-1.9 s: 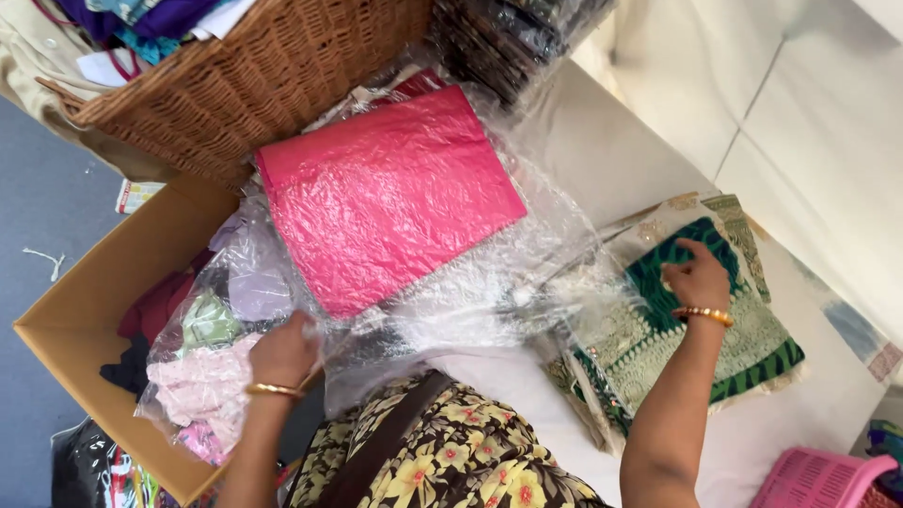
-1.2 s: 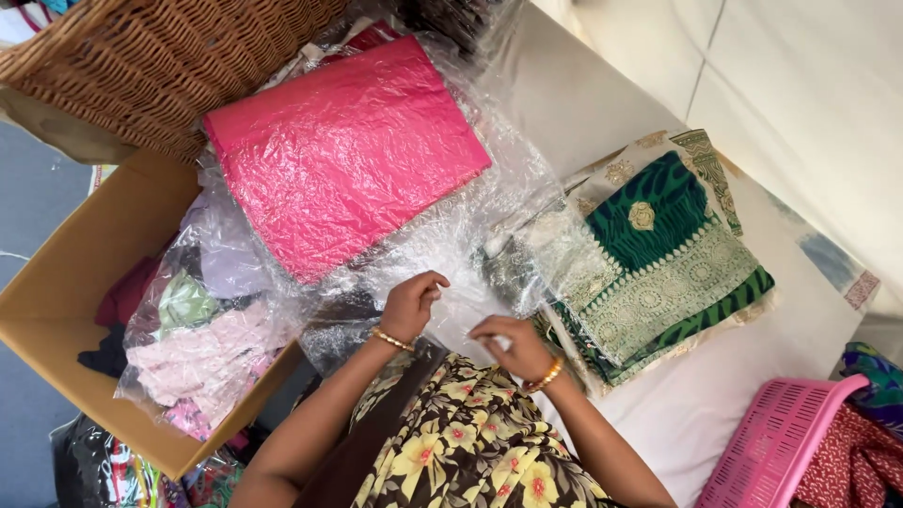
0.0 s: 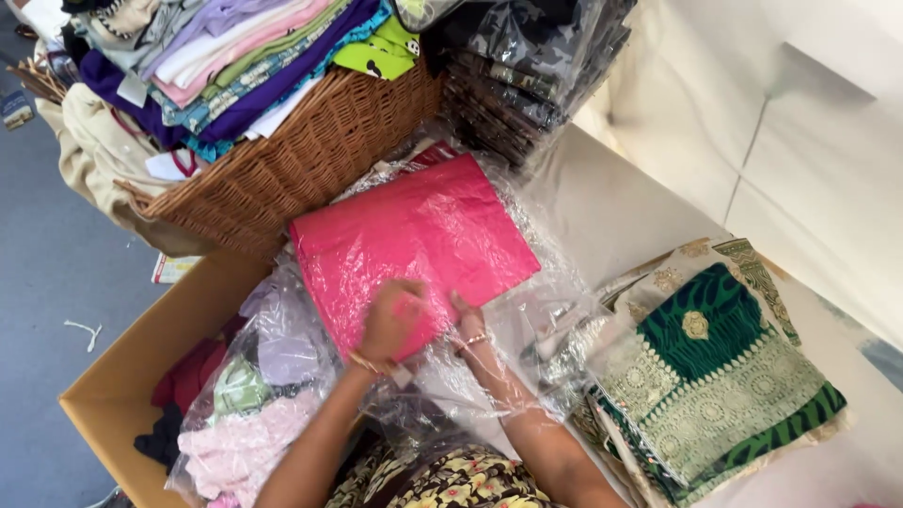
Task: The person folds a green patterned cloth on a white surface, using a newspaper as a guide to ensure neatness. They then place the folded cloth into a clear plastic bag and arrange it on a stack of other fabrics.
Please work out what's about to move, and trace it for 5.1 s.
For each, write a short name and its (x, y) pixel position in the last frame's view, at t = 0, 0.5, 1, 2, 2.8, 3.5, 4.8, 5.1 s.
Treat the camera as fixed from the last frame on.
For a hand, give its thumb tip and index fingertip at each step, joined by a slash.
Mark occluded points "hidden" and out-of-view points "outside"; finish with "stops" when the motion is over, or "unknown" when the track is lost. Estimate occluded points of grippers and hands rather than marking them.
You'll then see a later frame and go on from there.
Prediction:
folded bright pink cloth: (413, 250) (423, 251) (436, 254) (729, 448) (795, 370) (619, 327) (419, 254) (406, 249)
clear plastic bag: (440, 285) (462, 306) (466, 300) (422, 274) (419, 296) (397, 346) (248, 431) (250, 428)
left hand: (419, 302)/(421, 290) (379, 225)/(364, 200) (366, 214)/(348, 202) (277, 235)/(268, 248) (601, 331)/(635, 326) (326, 300)/(245, 264) (330, 394)/(346, 340) (318, 429)/(325, 417)
right hand: (454, 290)/(444, 294) (451, 281)/(449, 276) (455, 291)/(451, 287) (744, 503)/(755, 465) outside (696, 319)/(689, 286) (459, 281)/(466, 268) (462, 354)/(472, 304)

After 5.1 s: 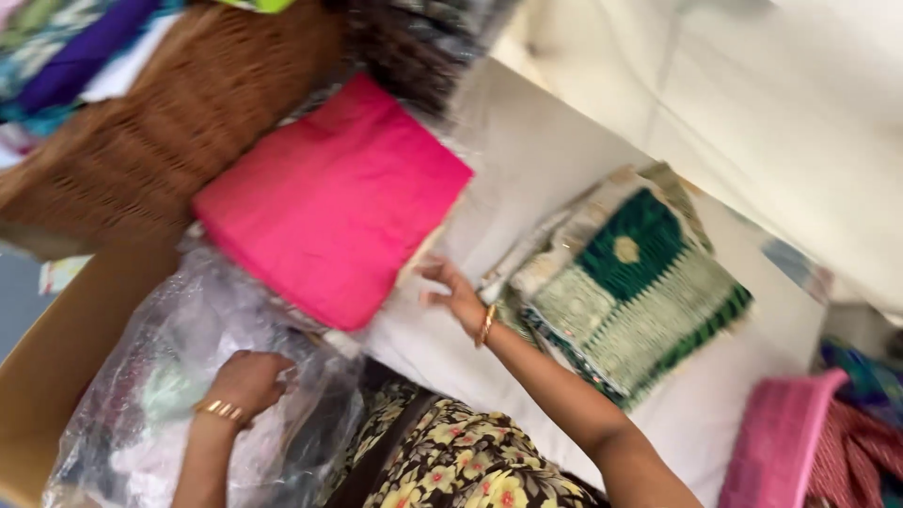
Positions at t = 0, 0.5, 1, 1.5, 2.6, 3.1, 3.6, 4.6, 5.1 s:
clear plastic bag: (212, 395) (421, 197) (549, 175) (527, 193) (408, 245) (400, 246) (415, 238) (460, 227) (460, 170)
green and cream patterned cloth bundle: (628, 285) (628, 285) (628, 285) (628, 285) (628, 285) (596, 346) (606, 342) (665, 441) (631, 433)
left hand: (281, 387)/(288, 375) (664, 278)/(724, 277) (533, 219)/(553, 189) (494, 330)/(493, 328) (446, 320)/(441, 298) (469, 378)/(474, 380) (520, 361)/(510, 365) (556, 460)/(559, 446) (535, 118)/(526, 122)
right hand: (423, 300)/(430, 251) (655, 299)/(656, 310) (657, 306)/(672, 306) (645, 387)/(662, 390) (675, 443)/(718, 438) (647, 327)/(707, 289) (647, 320)/(671, 313) (672, 437)/(698, 434) (667, 432)/(691, 425)

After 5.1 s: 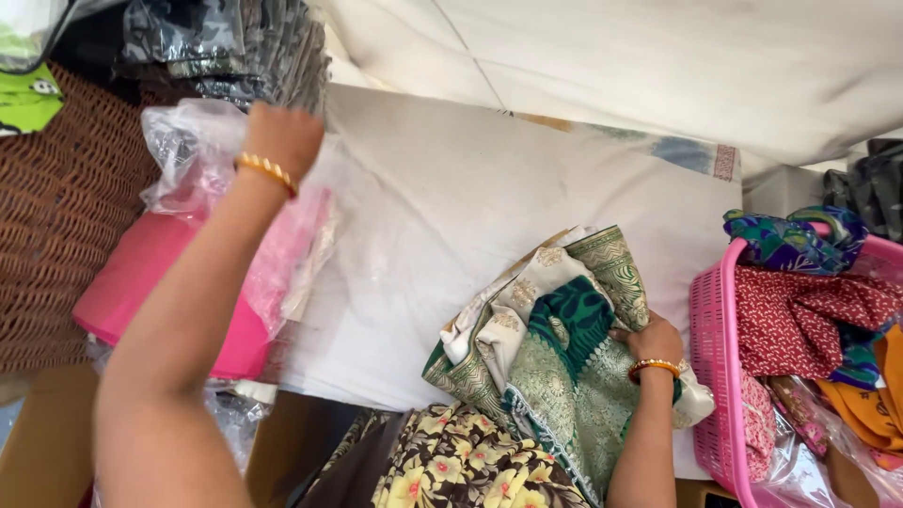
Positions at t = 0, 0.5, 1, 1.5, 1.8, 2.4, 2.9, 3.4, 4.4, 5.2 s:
clear plastic bag: (254, 205) (284, 174) (311, 146) (344, 162) stops
green and cream patterned cloth bundle: (564, 353) (578, 355) (574, 349) (566, 345) (572, 346) (587, 340) (566, 301) (570, 288) (588, 255) (579, 292)
right hand: (613, 335)/(635, 317) (615, 337)/(638, 320) (611, 335)/(631, 319) (613, 333)/(636, 336) (625, 336)/(644, 338) (626, 323)/(639, 307) (612, 274)/(626, 264) (616, 249)/(618, 236) (566, 265)/(606, 223) (585, 312)/(607, 277)

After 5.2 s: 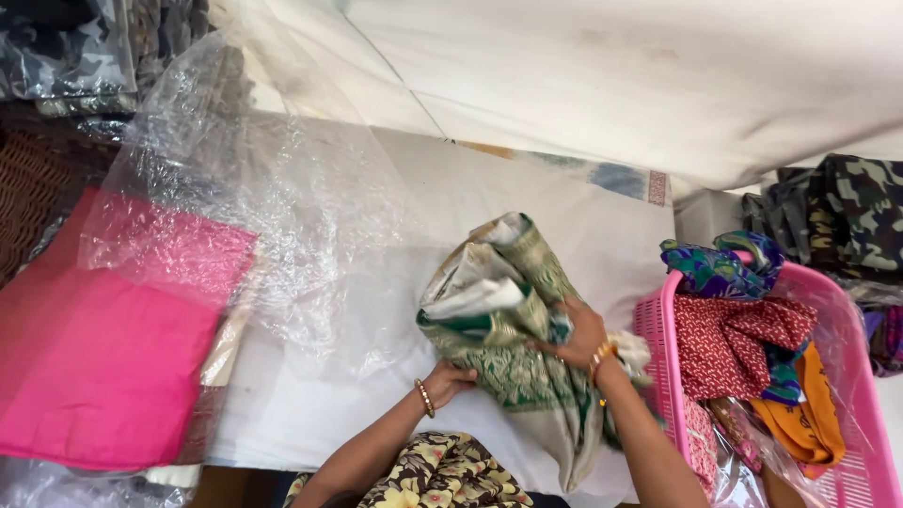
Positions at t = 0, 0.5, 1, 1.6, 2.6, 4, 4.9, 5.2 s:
clear plastic bag: (247, 205) (247, 205) (272, 199) (454, 265) (416, 229) (413, 207) stops
green and cream patterned cloth bundle: (525, 339) (547, 360) (519, 367) (532, 380) (532, 381) (530, 324) (548, 316) (549, 315)
left hand: (476, 372)/(476, 345) (409, 291)/(427, 260) (387, 271)/(395, 270) (481, 243)/(590, 213) (496, 262)/(551, 243) (443, 346)/(455, 344) (517, 293)/(522, 278) (492, 292)/(487, 273)
right hand: (534, 344)/(554, 307) (568, 436)/(585, 403) (554, 423)/(568, 397) (556, 441)/(573, 423) (566, 467)/(574, 442) (559, 309)/(574, 273) (518, 315)/(559, 266) (521, 303)/(557, 266)

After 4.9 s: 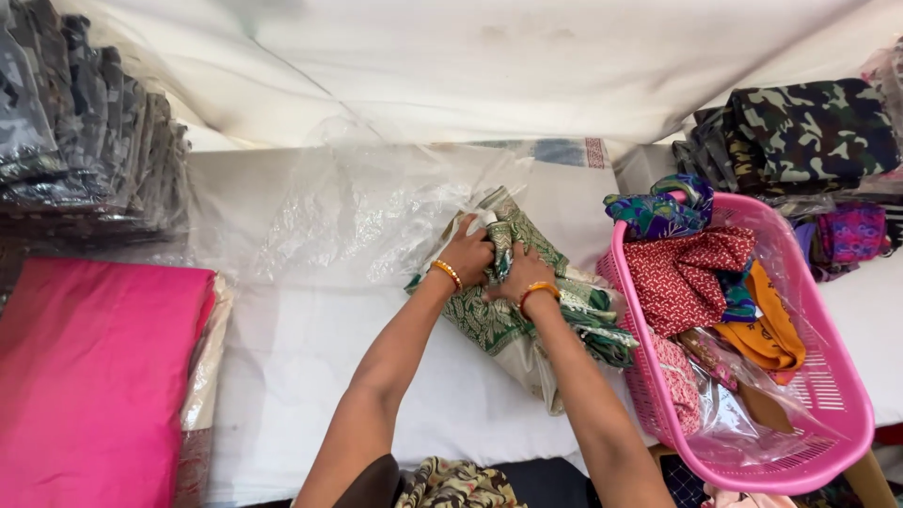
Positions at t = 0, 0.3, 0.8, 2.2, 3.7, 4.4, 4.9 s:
clear plastic bag: (360, 219) (360, 219) (360, 219) (346, 208) (353, 233) (374, 264) (439, 276)
green and cream patterned cloth bundle: (515, 296) (515, 295) (513, 298) (515, 298) (541, 325) (544, 327) (520, 332)
left hand: (482, 281)/(483, 266) (457, 285)/(448, 267) (472, 273)/(461, 234) (475, 275)/(478, 257) (403, 309)/(401, 305) (486, 263)/(477, 246) (624, 323)/(626, 317)
right hand: (486, 302)/(515, 247) (486, 290)/(514, 248) (485, 287)/(512, 253) (487, 290)/(515, 240) (530, 290)/(544, 273) (515, 286)/(525, 273) (506, 298)/(504, 290)

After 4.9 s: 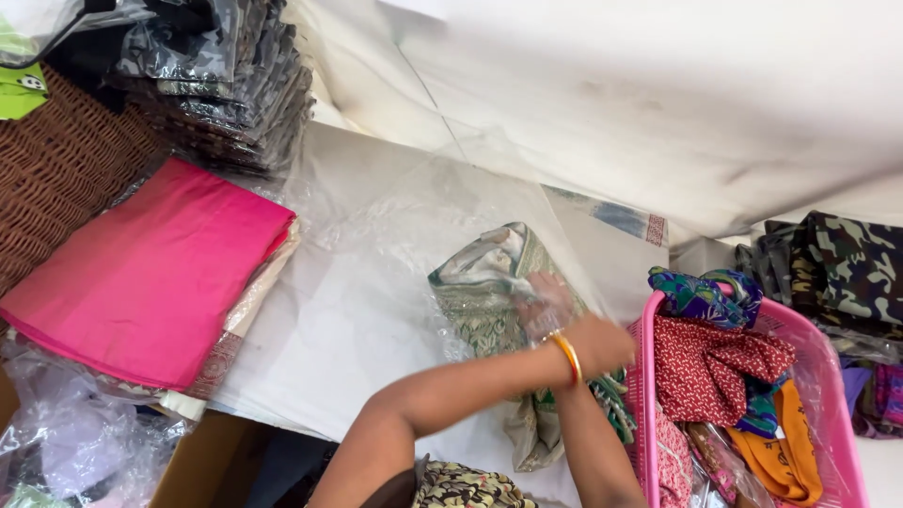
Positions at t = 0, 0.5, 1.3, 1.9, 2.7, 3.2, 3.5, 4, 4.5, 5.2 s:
clear plastic bag: (466, 247) (458, 245) (409, 240) (431, 248) (489, 215) (475, 221) stops
green and cream patterned cloth bundle: (522, 332) (519, 321) (486, 283) (481, 279) (491, 234) (483, 236) (487, 242) (489, 235) (489, 234) (483, 238)
left hand: (619, 353)/(624, 351) (477, 400)/(442, 356) (473, 355)/(481, 351) (593, 307)/(589, 307) (475, 372)/(430, 315) (459, 335)/(410, 306) (431, 331)/(427, 332) (468, 381)/(468, 378) (478, 341)/(465, 310) (458, 257)/(436, 230)
right hand: (520, 299)/(519, 289) (507, 271)/(523, 256) (461, 258)/(470, 236) (454, 266)/(455, 248) (498, 172)/(526, 160) (510, 299)/(539, 260) (495, 299)/(536, 261) (511, 319)/(507, 299) (473, 282)/(476, 264) (528, 234)/(542, 206)

